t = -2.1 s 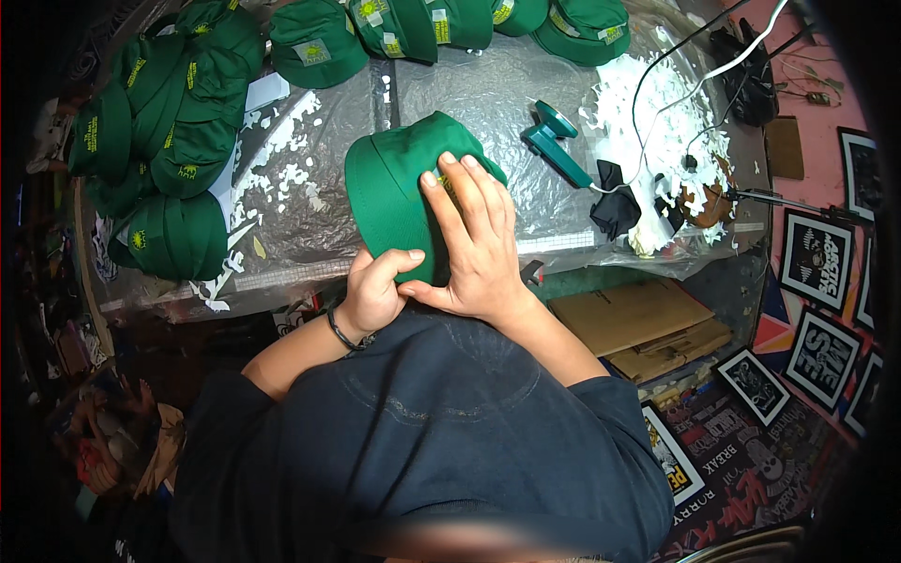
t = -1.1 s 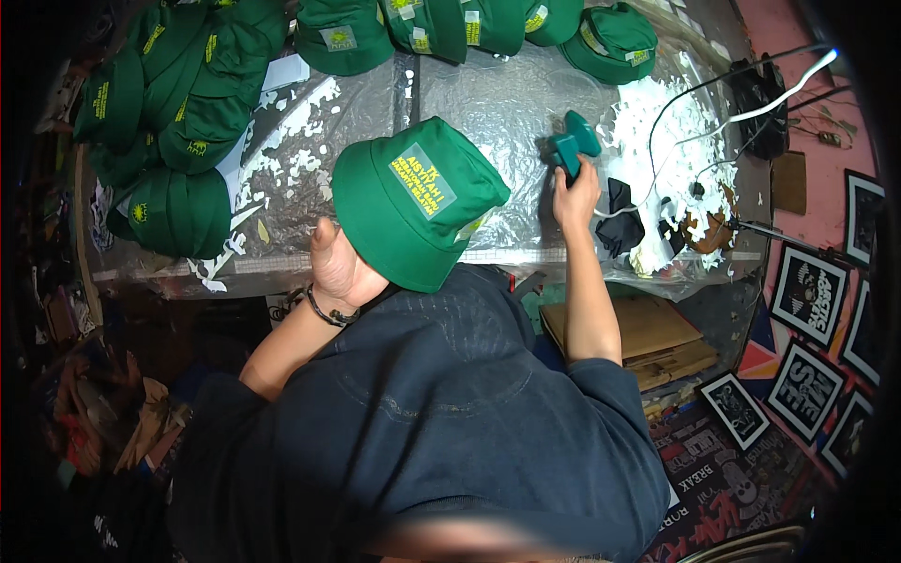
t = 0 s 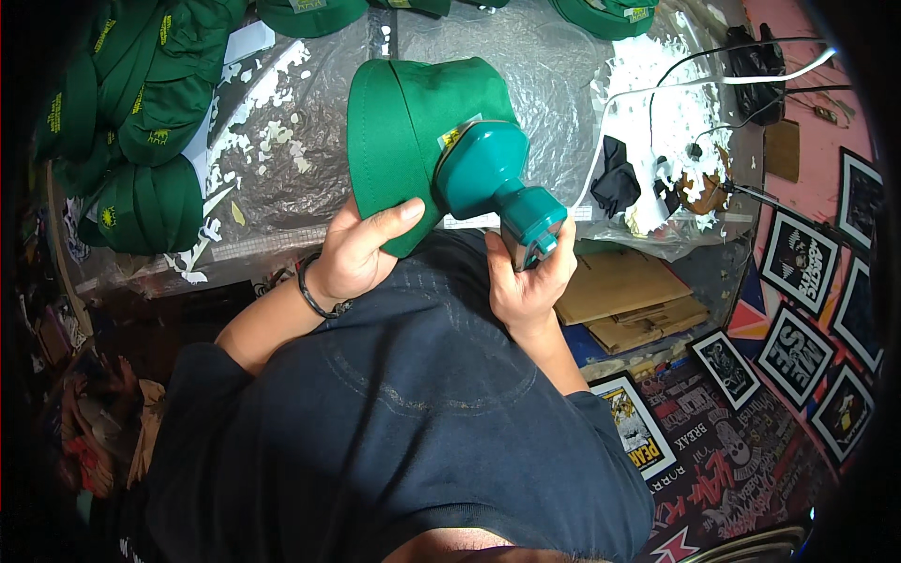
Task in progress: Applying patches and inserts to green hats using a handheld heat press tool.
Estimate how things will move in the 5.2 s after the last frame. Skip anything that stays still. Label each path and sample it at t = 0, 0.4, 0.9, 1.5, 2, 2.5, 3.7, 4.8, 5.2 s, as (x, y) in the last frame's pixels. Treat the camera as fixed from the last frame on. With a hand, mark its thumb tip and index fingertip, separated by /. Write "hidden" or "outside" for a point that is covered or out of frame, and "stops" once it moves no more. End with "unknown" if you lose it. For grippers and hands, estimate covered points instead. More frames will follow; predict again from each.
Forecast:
teal handheld heat press: (504, 193) (500, 198) (496, 196) (495, 196) (493, 200) (489, 200) (489, 199) (502, 168) (500, 179)
left hand: (405, 207)/(428, 161) (388, 215)/(417, 167) (397, 214)/(421, 168) (397, 215)/(422, 169) (397, 221)/(423, 175) (395, 222)/(415, 183) (393, 220)/(417, 179) (413, 200)/(430, 171) (430, 220)/(455, 191)
right hand: (489, 233)/(532, 199) (480, 234)/(526, 202) (478, 233)/(523, 200) (475, 231)/(521, 199) (475, 235)/(518, 202) (477, 234)/(520, 199) (475, 230)/(520, 197) (497, 218)/(531, 177) (491, 221)/(528, 182)

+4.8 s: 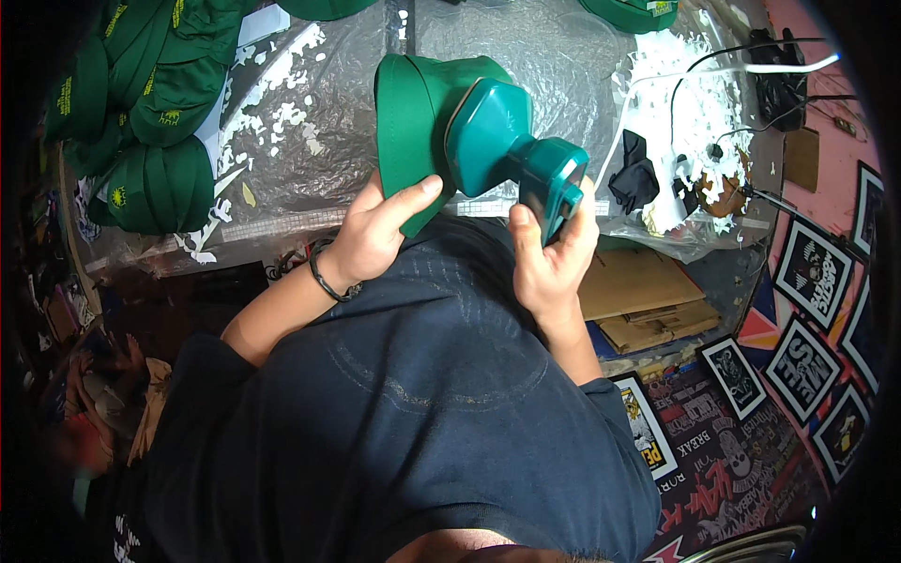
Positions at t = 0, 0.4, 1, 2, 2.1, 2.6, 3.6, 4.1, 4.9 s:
left hand: (424, 184)/(443, 155) (440, 206)/(468, 177) (452, 232)/(464, 177) (442, 239)/(455, 171) (442, 234)/(455, 167) (443, 235)/(457, 170) (443, 235)/(457, 167) (440, 235)/(455, 161) (438, 236)/(450, 163)
right hand: (511, 207)/(547, 166) (504, 210)/(544, 171) (501, 207)/(537, 171) (492, 207)/(529, 171) stops

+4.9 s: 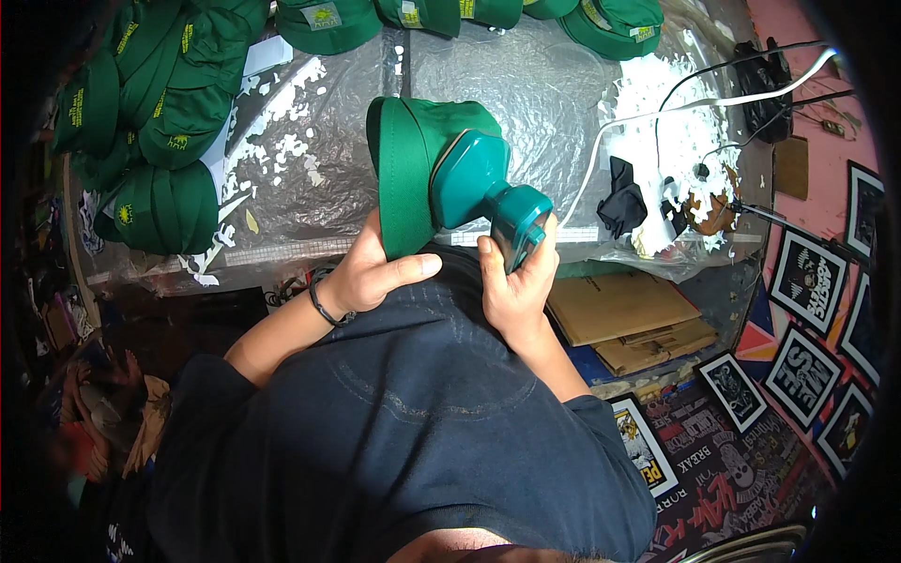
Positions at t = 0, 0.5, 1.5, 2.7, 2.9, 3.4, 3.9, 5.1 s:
green bucket hat with yellow patches: (417, 162) (415, 165) (413, 169) (418, 167) (418, 167) (419, 173) (417, 177) (400, 194)
teal handheld heat press: (493, 197) (491, 199) (528, 210) (506, 221) (503, 221) (500, 226) (500, 230) (486, 237)
right hand: (478, 238)/(513, 205) (478, 237)/(512, 206) (516, 248)/(540, 217) (485, 261)/(524, 223) (484, 262)/(525, 222) (482, 265)/(525, 227) (482, 269)/(522, 232) (474, 277)/(504, 244)

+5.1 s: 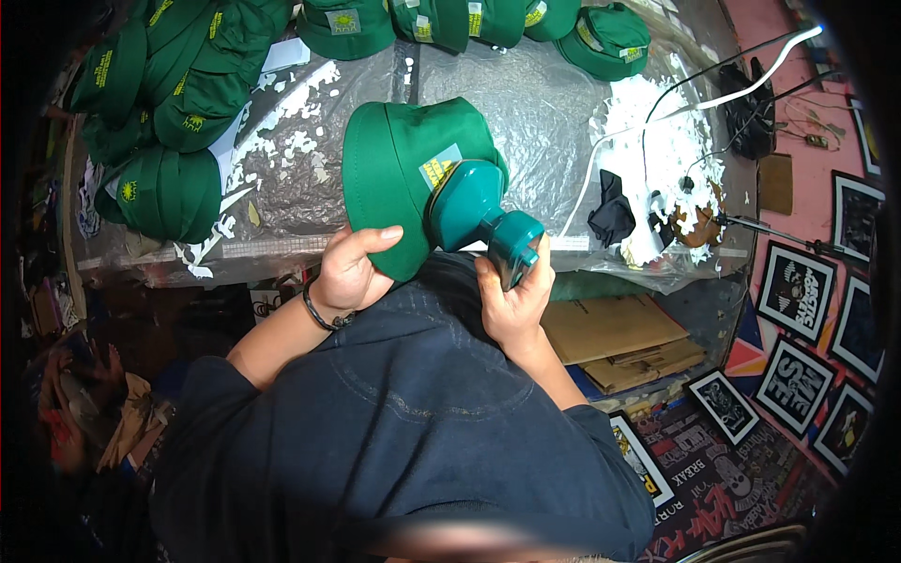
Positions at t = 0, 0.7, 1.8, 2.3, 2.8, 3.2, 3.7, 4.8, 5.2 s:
green bucket hat with yellow patches: (414, 172) (357, 196) (351, 186) (357, 177) (367, 172) (371, 175) (351, 184) (353, 185) (369, 171)
teal handheld heat press: (489, 221) (440, 232) (492, 194) (422, 198) (449, 217) (457, 230) (421, 197) (414, 186) (494, 142)
left hand: (386, 229)/(418, 195) (341, 256)/(366, 214) (320, 232)/(352, 188) (347, 257)/(363, 207) (361, 274)/(381, 221) (363, 289)/(376, 227) (347, 251)/(365, 216) (354, 234)/(370, 200) (333, 184)/(364, 162)
right hand: (477, 259)/(505, 228) (435, 269)/(461, 237) (477, 235)/(482, 209) (422, 240)/(450, 196) (436, 261)/(467, 219) (435, 268)/(457, 238) (418, 237)/(441, 205) (418, 218)/(434, 185) (515, 149)/(482, 177)

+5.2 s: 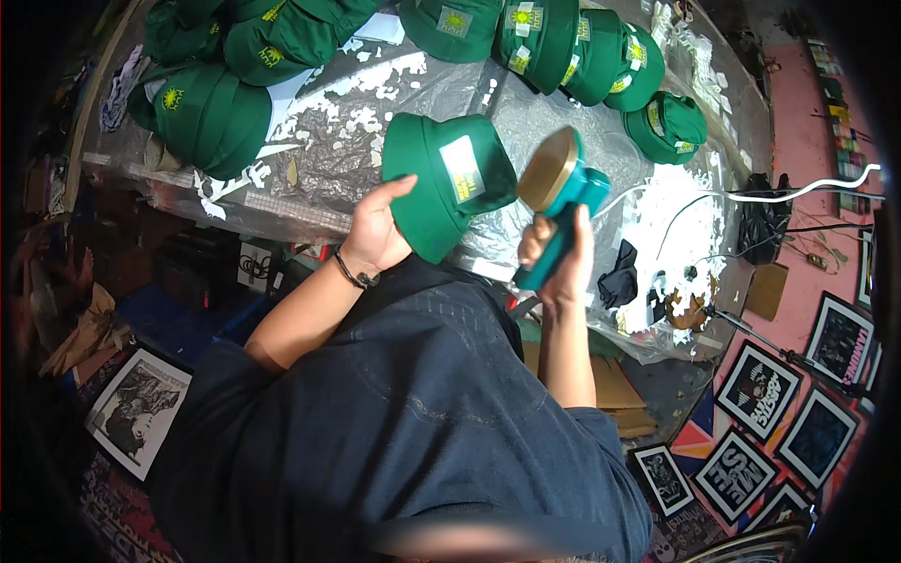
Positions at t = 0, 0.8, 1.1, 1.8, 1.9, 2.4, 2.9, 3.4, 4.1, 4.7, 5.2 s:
green bucket hat with yellow patches: (445, 177) (411, 60) (414, 77) (380, 113) (373, 102) stops
teal handheld heat press: (566, 194) (597, 238) (595, 247) (593, 259) (593, 258) (612, 255) (609, 248) (598, 234) (624, 253) (612, 245) (622, 233)
green bucket hat with taped patches: (538, 42) (538, 42) (538, 42) (538, 42) (538, 42) (538, 42) (538, 42) (538, 42) (526, 20) outside (604, 47)
small gray insert pad: hidden hidden hidden (285, 101) (285, 104) (298, 93) (401, 179) stops
left hand: (409, 177)/(444, 167) (309, 100)/(331, 85) (305, 87)/(331, 87) (288, 109)/(279, 122) (282, 115)/(277, 122) (282, 117)/(272, 105) (363, 181)/(377, 159) (405, 176)/(415, 155) (525, 71)/(517, 66) outside outside
right hand: (583, 208)/(543, 220) (551, 258)/(544, 264) (536, 255)/(531, 259) (525, 255)/(522, 257) (525, 255)/(522, 257) (541, 251)/(536, 254) (546, 254)/(543, 257) (546, 253)/(542, 256) (565, 267)/(583, 269) (553, 258)/(562, 256) (568, 246)/(590, 241)

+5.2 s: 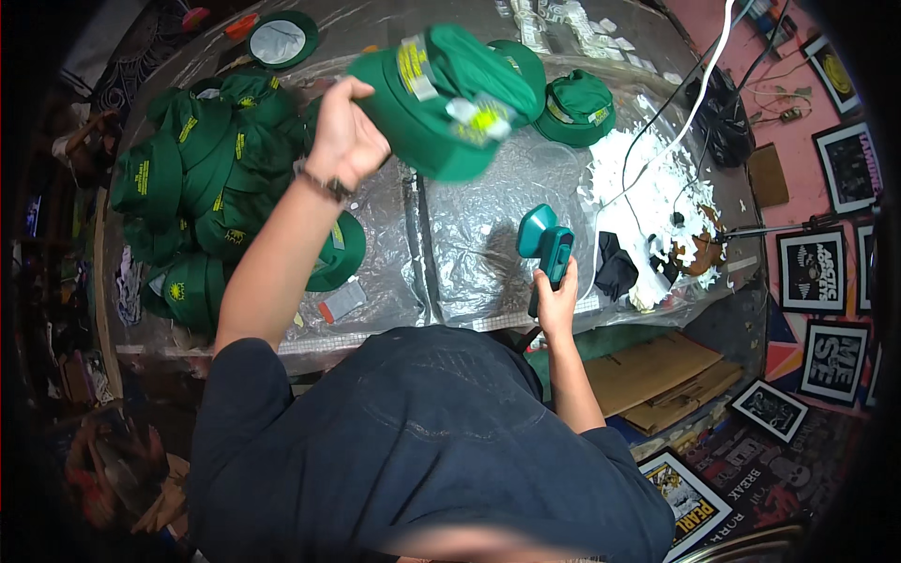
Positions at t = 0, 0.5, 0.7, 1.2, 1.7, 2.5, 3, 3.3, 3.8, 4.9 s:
teal handheld heat press: (548, 243) (548, 246) (547, 243) (545, 243) (543, 243) (537, 267) stops
green bucket hat with taped patches: (448, 103) (434, 248) (449, 251) (432, 259) (459, 259) (473, 262) (541, 215) (511, 238) (479, 256) (426, 279)
small gray insert pad: (342, 301) (342, 301) (342, 301) (342, 301) (342, 301) (342, 301) (354, 298) (351, 306) (411, 329) hidden
left hand: (370, 84)/(400, 76) (425, 295)/(438, 273) (457, 325)/(471, 304) (351, 291)/(399, 250) (397, 271)/(437, 252) (394, 270)/(434, 275) (352, 316)/(352, 287) (353, 314)/(345, 289) (411, 332)/(418, 317) (414, 319)/(441, 286)
right hand: (537, 272)/(556, 256) (555, 276)/(559, 246) (557, 272)/(560, 244) (552, 272)/(556, 245) (550, 274)/(555, 246) (539, 266)/(495, 253) (600, 240)/(571, 213) (569, 262)/(534, 239) (544, 281)/(507, 256) (475, 316)/(470, 292)

